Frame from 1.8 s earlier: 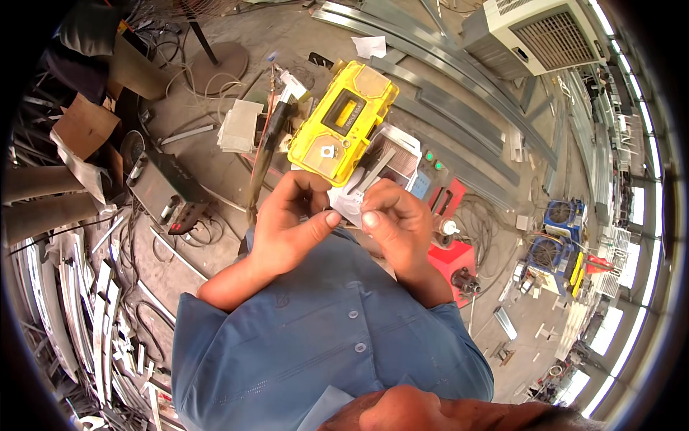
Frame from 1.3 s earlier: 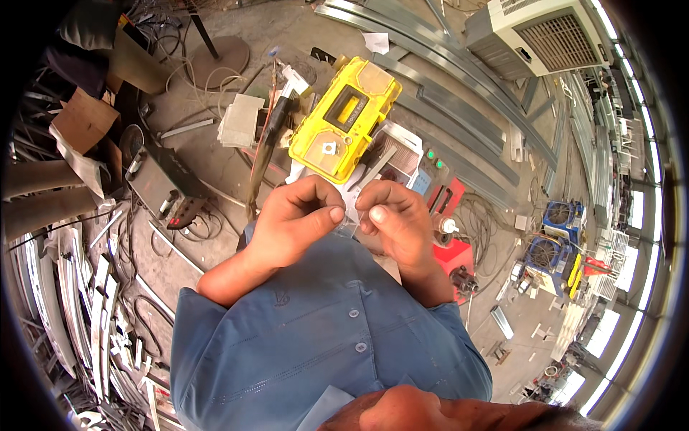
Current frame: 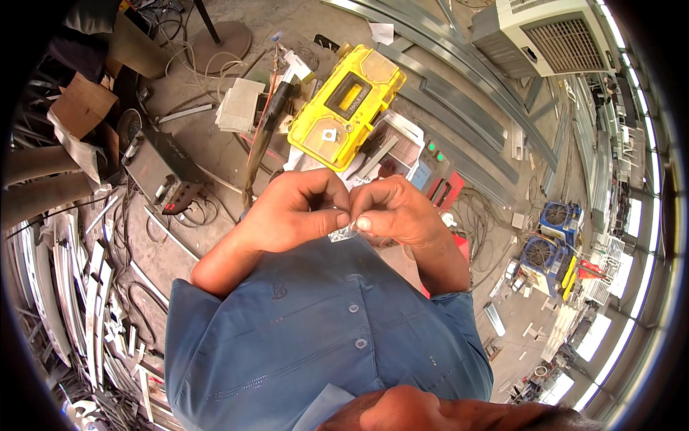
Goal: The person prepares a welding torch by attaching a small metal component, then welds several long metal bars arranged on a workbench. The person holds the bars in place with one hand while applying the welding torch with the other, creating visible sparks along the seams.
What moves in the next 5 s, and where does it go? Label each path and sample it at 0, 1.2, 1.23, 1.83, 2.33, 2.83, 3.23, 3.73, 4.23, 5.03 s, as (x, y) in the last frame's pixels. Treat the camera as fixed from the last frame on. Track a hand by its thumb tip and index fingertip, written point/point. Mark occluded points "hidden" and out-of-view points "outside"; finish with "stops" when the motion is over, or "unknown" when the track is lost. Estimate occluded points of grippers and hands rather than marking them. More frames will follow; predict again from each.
small clear plastic packet: (343, 231) (380, 172) (380, 172) (378, 167) (371, 169) (371, 169) (367, 174) (363, 177) (360, 185) (356, 186)
left hand: (344, 222)/(339, 214) (364, 198)/(372, 186) (363, 197)/(372, 185) (363, 193)/(367, 180) (360, 189)/(361, 176) (356, 191)/(362, 175) (354, 190)/(356, 180) (349, 191)/(349, 182) (347, 193)/(350, 182) (341, 198)/(345, 188)
right hand: (362, 225)/(354, 227) (384, 190)/(374, 189) (384, 190)/(374, 189) (375, 192)/(372, 188) (367, 189)/(365, 186) (368, 188)/(367, 187) (363, 189)/(363, 189) (362, 191)/(362, 192) (355, 195)/(362, 191) (355, 201)/(360, 193)

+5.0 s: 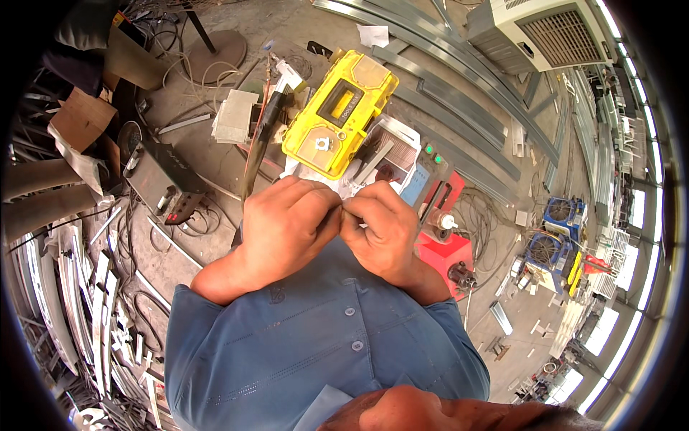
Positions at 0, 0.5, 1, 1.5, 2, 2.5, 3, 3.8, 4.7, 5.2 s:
left hand: (330, 210)/(331, 201) (331, 212)/(334, 202) (331, 212)/(331, 203) (326, 213)/(328, 203) (334, 209)/(326, 202) (333, 211)/(332, 202) (337, 208)/(331, 202) (338, 209)/(331, 205) (344, 202)/(340, 191) (347, 209)/(340, 199)
right hand: (344, 212)/(348, 206) (345, 209)/(349, 203) (343, 213)/(346, 205) (340, 214)/(344, 207) (341, 213)/(343, 205) (346, 208)/(348, 203) (344, 209)/(347, 203) (347, 208)/(350, 205) (363, 203)/(355, 199) (358, 204)/(354, 201)

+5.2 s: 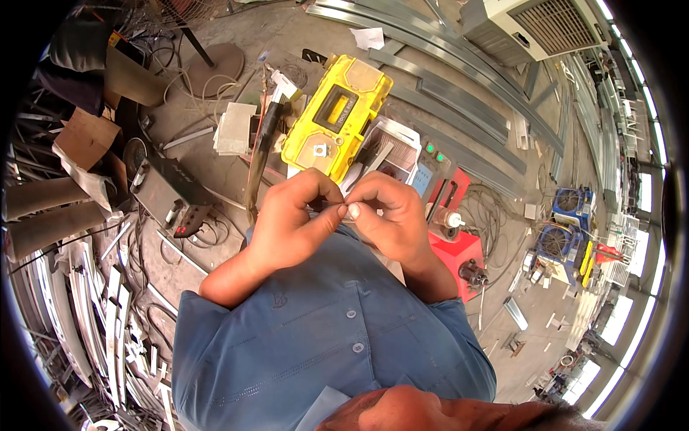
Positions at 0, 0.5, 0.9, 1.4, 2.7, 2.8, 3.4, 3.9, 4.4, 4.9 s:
small clear plastic packet: (347, 210) (340, 198) (328, 215) (331, 224) (324, 221) (325, 222) (323, 212) (323, 217) stops
left hand: (342, 213)/(334, 204) (327, 207)/(326, 197) (318, 238)/(313, 232) (314, 240)/(313, 234) (317, 236)/(305, 231) (317, 237)/(305, 234) (315, 227)/(304, 217) (319, 233)/(310, 219) (316, 226)/(307, 219) (313, 226)/(306, 220)
right hand: (352, 208)/(348, 205) (344, 204)/(347, 196) (332, 231)/(337, 226) (339, 213)/(343, 216) (331, 212)/(328, 213) (334, 209)/(329, 213) (341, 206)/(335, 192) (332, 214)/(323, 211) (324, 217)/(320, 212) (320, 224)/(316, 217)

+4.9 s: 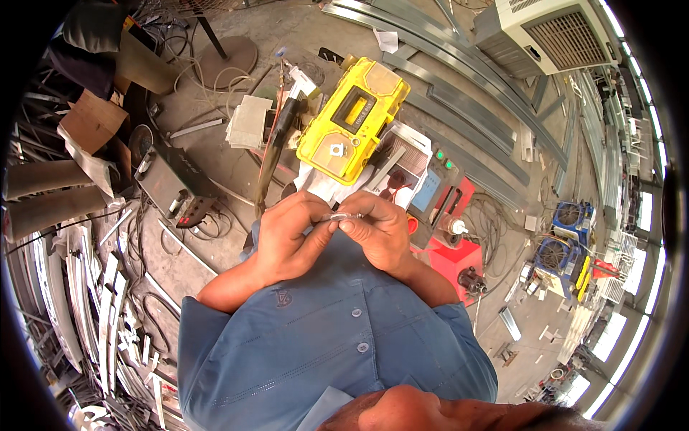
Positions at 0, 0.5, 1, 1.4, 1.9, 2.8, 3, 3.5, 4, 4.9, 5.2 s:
small clear plastic packet: (343, 217) (345, 221) (342, 229) (343, 229) (344, 227) (347, 229) (347, 233) (341, 218) stops
left hand: (335, 224)/(329, 218) (332, 227)/(327, 220) (333, 237)/(326, 229) (335, 237)/(327, 231) (335, 233)/(328, 228) (338, 230)/(335, 227) (338, 234)/(334, 230) (332, 224)/(325, 220) stops
right hand: (341, 222)/(338, 215) (361, 212)/(346, 213) (356, 233)/(352, 231) (356, 230)/(351, 228) (357, 228)/(354, 226) (353, 224)/(350, 226) (353, 223)/(349, 224) (358, 225)/(364, 212) (352, 220)/(357, 213) (352, 217)/(359, 211) (352, 220)/(358, 220)

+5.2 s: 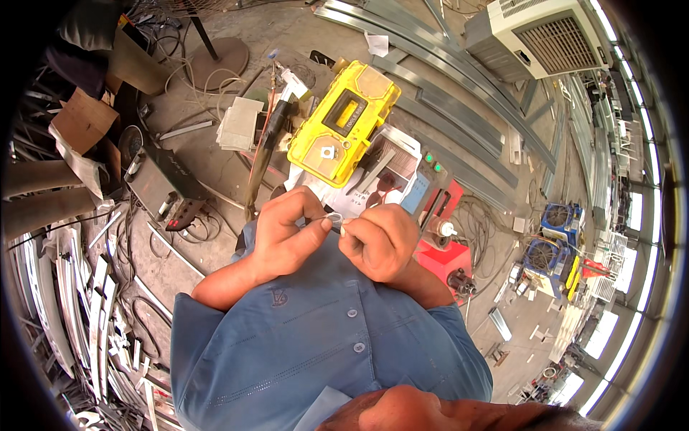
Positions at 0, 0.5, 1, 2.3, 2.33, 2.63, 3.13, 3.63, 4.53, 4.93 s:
small clear plastic packet: (334, 218) (333, 219) (327, 217) (322, 214) (322, 214) (319, 213) (320, 210) stops
left hand: (326, 225)/(316, 223) (326, 229)/(317, 225) (321, 224)/(316, 222) (317, 220)/(315, 215) (317, 220)/(315, 215) (315, 216)/(312, 212) (314, 215)/(310, 214) (311, 213)/(306, 211) (318, 212)/(311, 207) (313, 210)/(309, 205)
right hand: (345, 221)/(351, 221) (341, 221)/(351, 216) (331, 222)/(336, 218) (330, 215)/(328, 221) (329, 215)/(327, 221) (323, 216)/(323, 218) (323, 211)/(333, 210) (334, 213)/(343, 203) (334, 209)/(339, 207) (326, 219)/(329, 212)

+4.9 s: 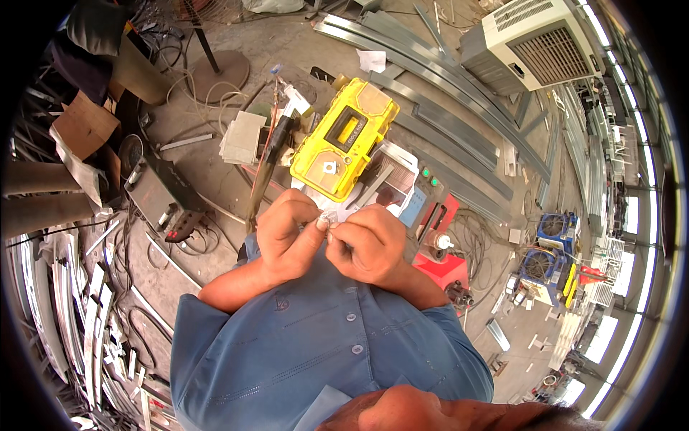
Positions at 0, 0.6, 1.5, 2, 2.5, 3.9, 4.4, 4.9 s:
small clear plastic packet: (328, 219) (334, 219) (338, 223) (339, 227) (341, 226) hidden hidden hidden
small round clear lens: hidden hidden (344, 223) (344, 227) (347, 227) (380, 217) (391, 220) (407, 219)
left hand: (321, 222)/(317, 217) (327, 225)/(322, 220) (329, 227)/(326, 232) (334, 227)/(327, 235) (339, 219)/(338, 228) (304, 166)/(299, 168) (315, 154)/(317, 139) (325, 173)/(327, 165)
right hand: (333, 230)/(337, 223) (349, 225)/(351, 217) (345, 233)/(344, 215) (343, 237)/(344, 217) (343, 238)/(349, 216) (372, 229)/(374, 210) (375, 229)/(387, 210) (389, 223)/(411, 208)

